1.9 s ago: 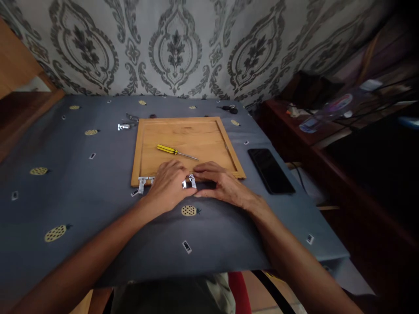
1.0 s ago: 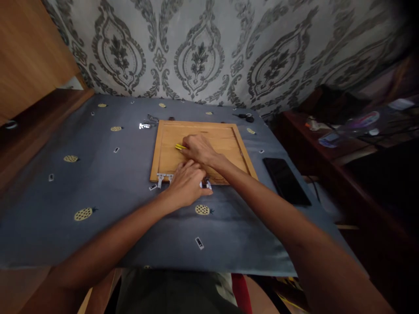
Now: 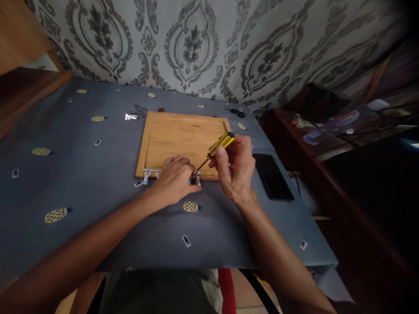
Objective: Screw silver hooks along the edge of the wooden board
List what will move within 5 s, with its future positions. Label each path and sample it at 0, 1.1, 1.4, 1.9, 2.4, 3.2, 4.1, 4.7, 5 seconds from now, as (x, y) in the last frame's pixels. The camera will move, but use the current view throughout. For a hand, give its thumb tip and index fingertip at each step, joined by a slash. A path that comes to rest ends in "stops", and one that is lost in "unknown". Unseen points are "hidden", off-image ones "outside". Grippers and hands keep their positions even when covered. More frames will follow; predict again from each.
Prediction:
right hand: (217, 147)/(220, 146) (206, 148)/(216, 145) (214, 145)/(210, 139) (210, 145)/(215, 144) (210, 147)/(214, 147) (207, 146)/(206, 141) (204, 149)/(205, 142) (213, 145)/(210, 134) (209, 145)/(212, 131)

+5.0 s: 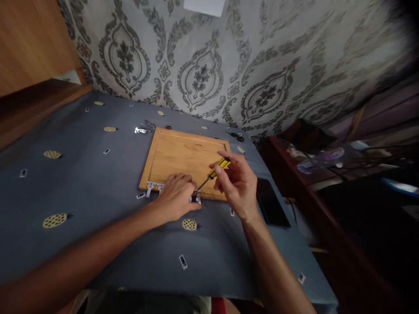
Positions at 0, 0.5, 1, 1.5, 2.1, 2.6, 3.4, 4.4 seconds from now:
right hand: (213, 167)/(216, 154) (217, 164)/(215, 156) (213, 167)/(213, 162) (214, 169)/(212, 166) (208, 173)/(210, 171) (212, 169)/(211, 168) (215, 172)/(214, 171) (221, 172)/(220, 172)

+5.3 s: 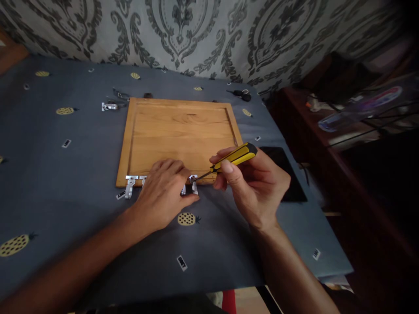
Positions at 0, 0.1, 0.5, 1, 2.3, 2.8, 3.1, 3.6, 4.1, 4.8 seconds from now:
yellow and black screwdriver: (224, 164) (223, 164) (225, 162) (227, 162) (211, 162) (213, 165) (212, 160) (212, 163) (214, 162) (221, 157)
right hand: (218, 159)/(217, 158) (215, 161)/(217, 159) (218, 162)/(217, 158) (223, 166)/(220, 159) (203, 160)/(214, 162) (206, 166)/(213, 156) (216, 163)/(215, 142) (219, 165)/(218, 145) (223, 165)/(223, 145) (218, 162)/(221, 154)

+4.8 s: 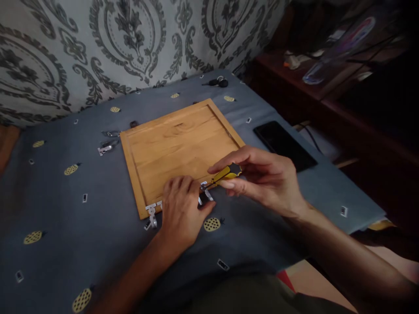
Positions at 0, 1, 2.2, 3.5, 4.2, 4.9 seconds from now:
yellow and black screwdriver: (219, 176) (223, 169) (219, 171) (214, 169) (213, 171) (224, 169)
right hand: (218, 184)/(218, 171) (222, 172)/(223, 161) (218, 175)/(214, 163) (213, 172)/(204, 160) (209, 178)/(205, 162) (220, 169)/(226, 167)

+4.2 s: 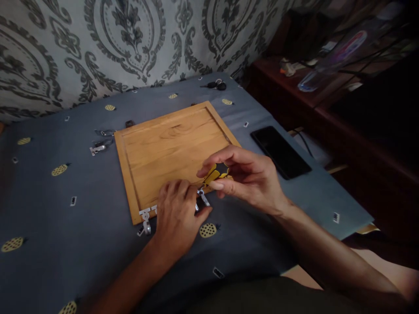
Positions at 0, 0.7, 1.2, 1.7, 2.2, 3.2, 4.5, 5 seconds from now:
yellow and black screwdriver: (211, 177) (222, 176) (221, 176) (219, 185) (221, 182) (219, 184) (221, 177) (216, 178)
right hand: (207, 185)/(203, 168) (218, 176)/(224, 174) (214, 178)/(219, 173) (215, 197)/(211, 184) (215, 188)/(212, 180) (215, 195)/(212, 182) (220, 179)/(217, 170) (220, 184)/(209, 167)

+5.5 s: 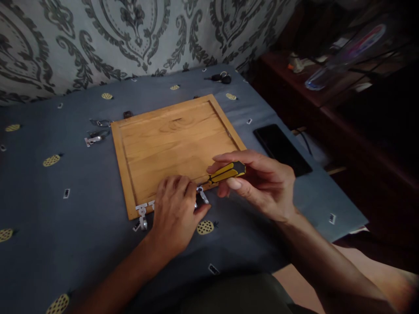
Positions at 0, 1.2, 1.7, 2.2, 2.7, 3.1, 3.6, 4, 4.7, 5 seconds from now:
yellow and black screwdriver: (219, 176) (216, 180) (215, 172) (218, 173) (219, 176) (219, 175) (234, 173) (228, 175) (218, 180) (221, 181)
right hand: (221, 182)/(213, 162) (216, 190)/(210, 175) (212, 177)/(215, 160) (221, 176)/(217, 160) (222, 181)/(220, 164) (228, 179)/(216, 158) (245, 170)/(246, 158) (234, 175)/(235, 163) (230, 185)/(218, 164) (226, 189)/(228, 168)

